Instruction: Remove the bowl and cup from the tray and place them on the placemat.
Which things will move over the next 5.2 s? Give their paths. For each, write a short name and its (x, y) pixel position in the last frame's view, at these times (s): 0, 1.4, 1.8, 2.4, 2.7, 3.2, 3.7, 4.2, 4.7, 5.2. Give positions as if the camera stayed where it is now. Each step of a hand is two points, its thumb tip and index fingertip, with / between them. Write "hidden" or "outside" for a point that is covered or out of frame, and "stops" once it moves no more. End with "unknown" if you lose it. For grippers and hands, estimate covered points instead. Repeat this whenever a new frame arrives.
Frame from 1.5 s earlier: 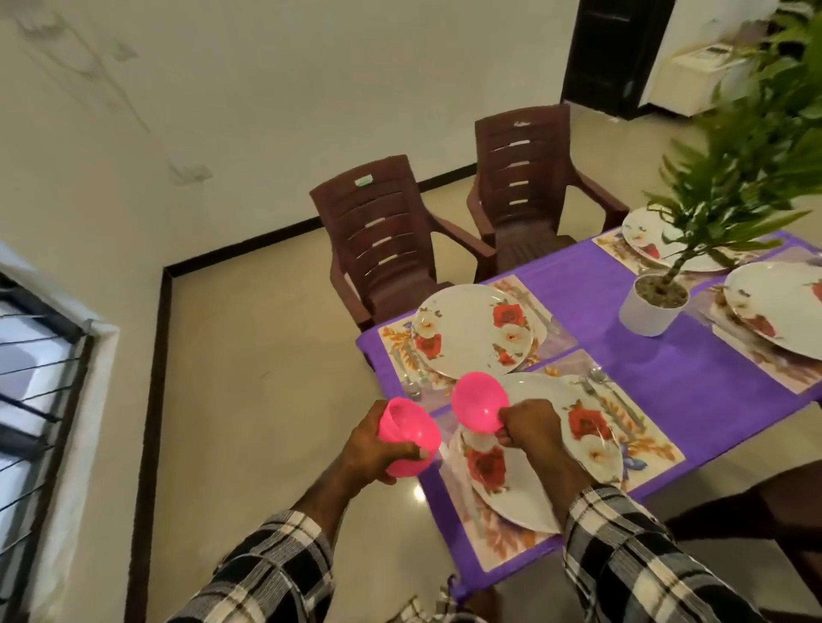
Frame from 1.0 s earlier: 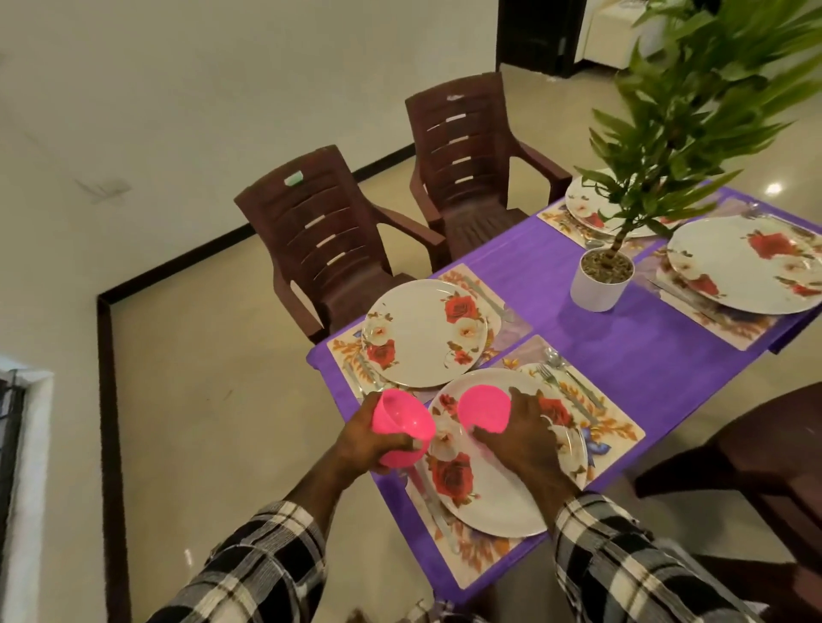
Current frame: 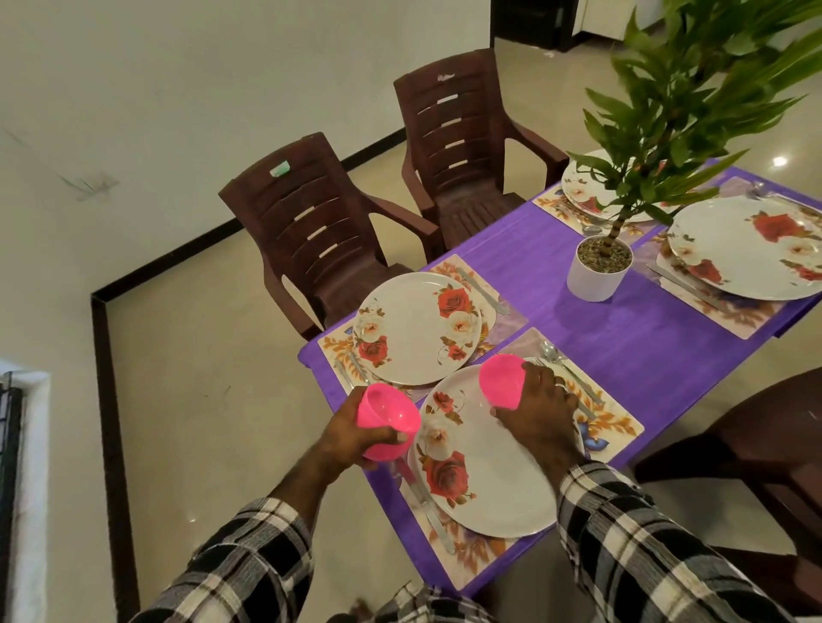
pink plastic bowl: hidden (358, 379) (404, 356) (381, 353) (374, 348) (357, 343) (357, 345) (363, 340) (363, 340) hidden
pink plastic bowl: hidden hidden hidden hidden hidden hidden hidden hidden (202, 303) (156, 257)
pink plastic bowl: (388, 423) (297, 387) (313, 360) (316, 345) (313, 347) (305, 349) (261, 332) (306, 324) (192, 314) (113, 268)
left hand: (405, 436)/(381, 388) (302, 404)/(301, 365) (320, 375)/(316, 338) (323, 358)/(321, 327) (319, 359)/(318, 330) (309, 360)/(310, 331) (263, 346)/(267, 313) (305, 343)/(313, 307) (192, 323)/(201, 296) (119, 270)/(121, 262)
right hand: (491, 416)/(530, 369) (388, 395)/(382, 405) (427, 374)/(436, 381) (395, 380)/(404, 329) (366, 371)/(408, 328) (357, 334)/(405, 326) (345, 360)/(388, 319) (352, 338)/(378, 301) (227, 306)/(224, 303) (172, 257)/(172, 256)

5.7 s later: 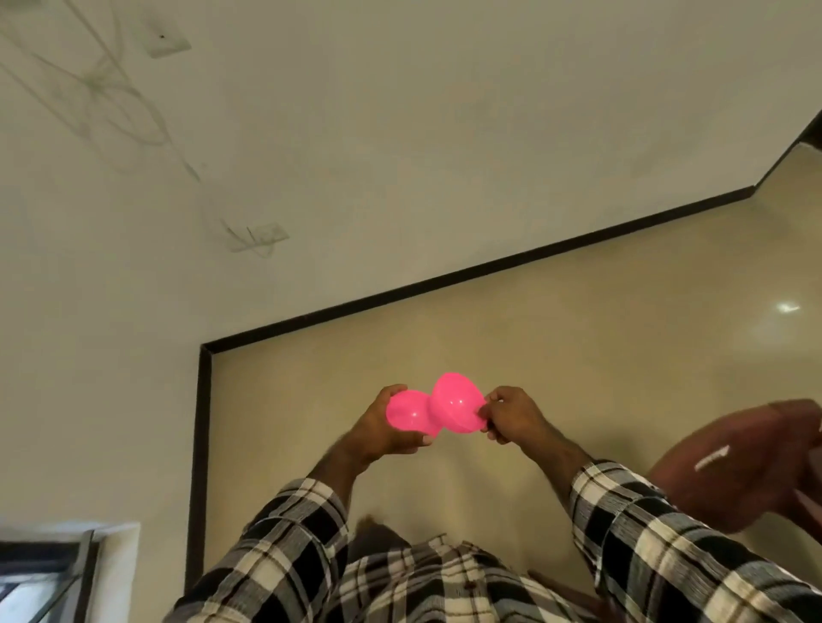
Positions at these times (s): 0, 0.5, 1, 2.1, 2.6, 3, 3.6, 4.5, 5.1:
pink plastic bowl: (459, 402) (520, 308) (647, 270) outside outside outside outside outside outside
pink plastic bowl: (411, 414) (481, 286) (617, 246) outside outside outside outside outside outside
left hand: (427, 447)/(409, 395) (479, 301)/(487, 269) (613, 252)/(625, 232) outside outside outside outside outside outside
right hand: (487, 417)/(487, 416) (534, 321)/(537, 325) (662, 281)/(662, 282) outside outside outside outside outside outside

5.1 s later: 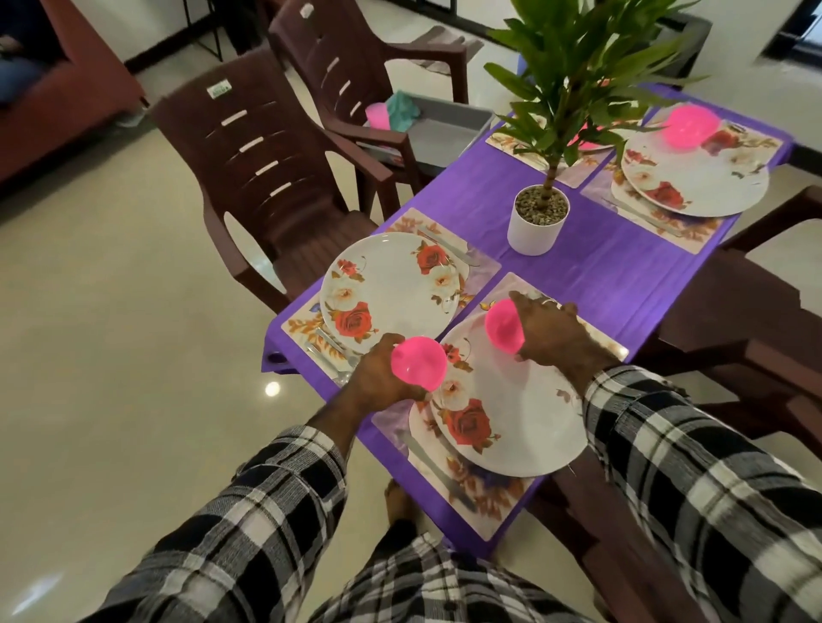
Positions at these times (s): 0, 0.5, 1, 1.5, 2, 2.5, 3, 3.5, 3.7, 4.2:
pink plastic bowl: (419, 364) (412, 355) (409, 323) (399, 321) (383, 328) (395, 328) (395, 328) (395, 328) hidden hidden
left hand: (430, 394)/(405, 341) (419, 391)/(397, 330) (352, 326)/(349, 289) (346, 302)/(347, 274) (343, 302)/(345, 273) (285, 331)/(281, 304) (181, 338)/(169, 302) (87, 291)/(81, 266) (87, 257)/(83, 236) (82, 159)/(75, 141)
right hand: (517, 360)/(516, 293) (432, 348)/(440, 353) (429, 331)/(431, 340) (392, 348)/(409, 300) (370, 349)/(397, 296) (313, 335)/(334, 291) (209, 330)/(214, 293) (121, 290)/(141, 256) (122, 259)/(141, 227) (116, 167)/(122, 133)

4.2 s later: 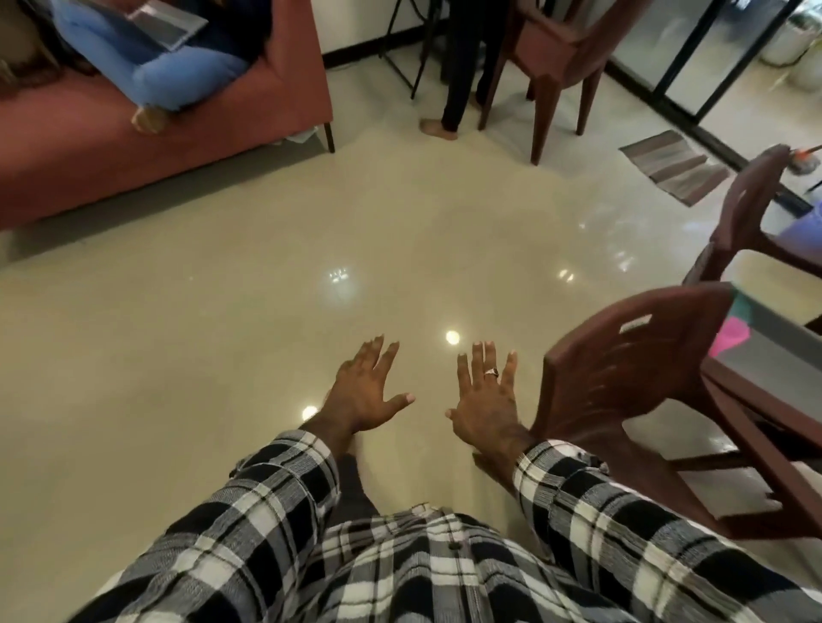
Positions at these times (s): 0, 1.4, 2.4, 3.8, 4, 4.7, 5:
stack of translucent pink cups: (730, 335) (730, 335) (730, 335) (730, 335) (730, 335) outside outside
left hand: (412, 392)/(393, 339) (642, 121)/(665, 99) outside outside outside outside outside
right hand: (447, 406)/(469, 351) (659, 152)/(697, 140) outside (783, 297)/(767, 323) (744, 322)/(735, 349) outside outside

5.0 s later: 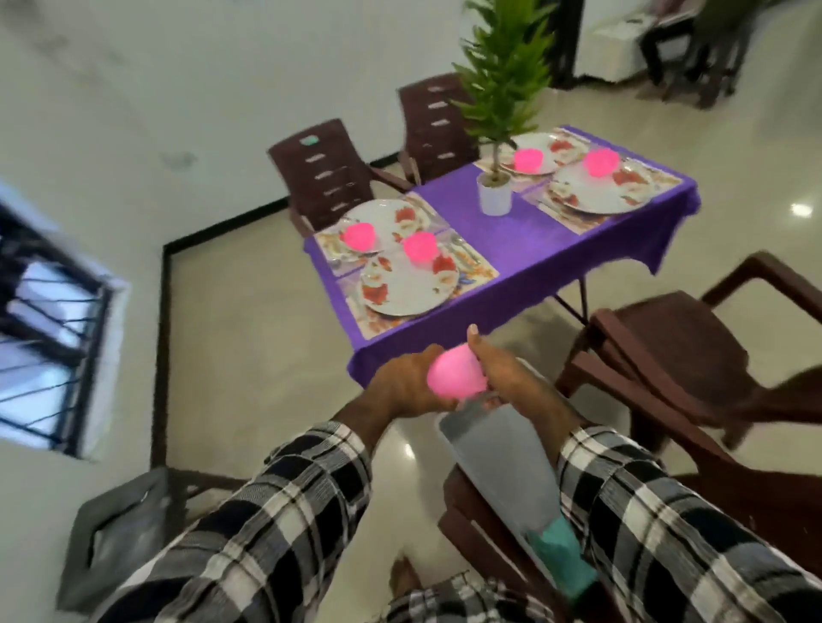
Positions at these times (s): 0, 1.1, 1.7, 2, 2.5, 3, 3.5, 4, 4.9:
translucent pink cup: hidden hidden hidden hidden hidden (367, 261) (402, 207) (441, 218) (434, 215)
stack of translucent pink cups: (457, 372) (188, 390) (215, 326) (227, 310) (270, 282) (317, 273) (336, 232) (361, 213) (340, 225)
left hand: (462, 409)/(446, 357) (207, 389)/(201, 365) (235, 317)/(231, 307) (246, 301)/(242, 295) (280, 283)/(287, 273) (336, 262)/(335, 260) (353, 204)/(347, 214) (375, 197)/(373, 195) (356, 199)/(352, 211)
right hand: (466, 325)/(462, 360) (190, 353)/(222, 359) (221, 287)/(237, 302) (235, 273)/(246, 285) (287, 271)/(287, 258) (360, 242)/(367, 230) (393, 178)/(402, 180) (426, 210)/(440, 190) (423, 210)/(418, 185)

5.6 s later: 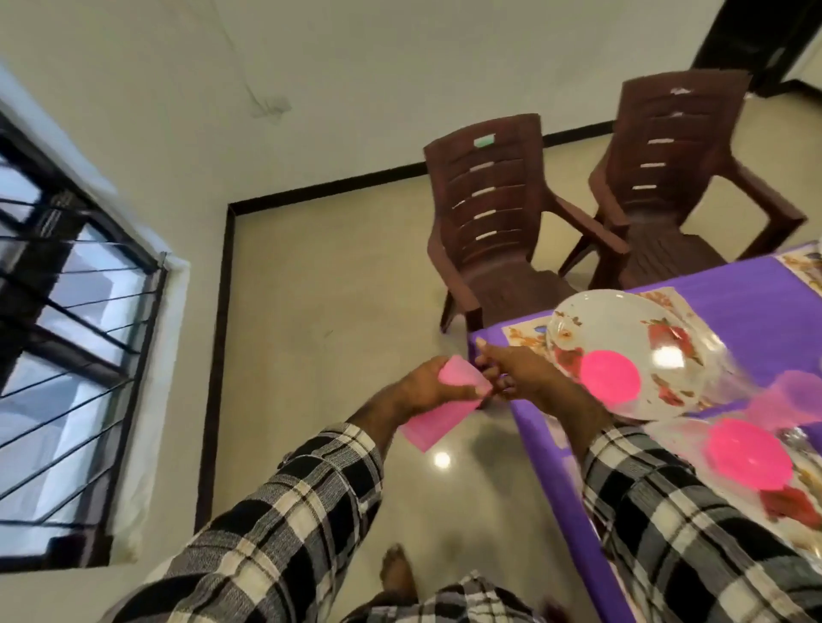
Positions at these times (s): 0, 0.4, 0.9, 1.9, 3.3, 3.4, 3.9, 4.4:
translucent pink cup: hidden hidden hidden (507, 218) (582, 379) (590, 386) (580, 385) hidden
stack of translucent pink cups: (446, 403) (372, 355) (377, 259) (473, 215) (554, 315) (561, 313) (570, 306) (553, 287)
left hand: (476, 396)/(461, 379) (398, 355)/(389, 333) (396, 261)/(388, 249) (489, 220)/(496, 222) (573, 326)/(606, 342) (581, 325)/(596, 341) (593, 320)/(601, 332) (562, 301)/(579, 310)
right hand: (476, 343)/(479, 369) (390, 323)/(399, 326) (392, 234)/(392, 235) (511, 206)/(518, 211) (561, 364)/(615, 402) (563, 374)/(623, 403) (560, 377)/(614, 394) (569, 355)/(615, 360)

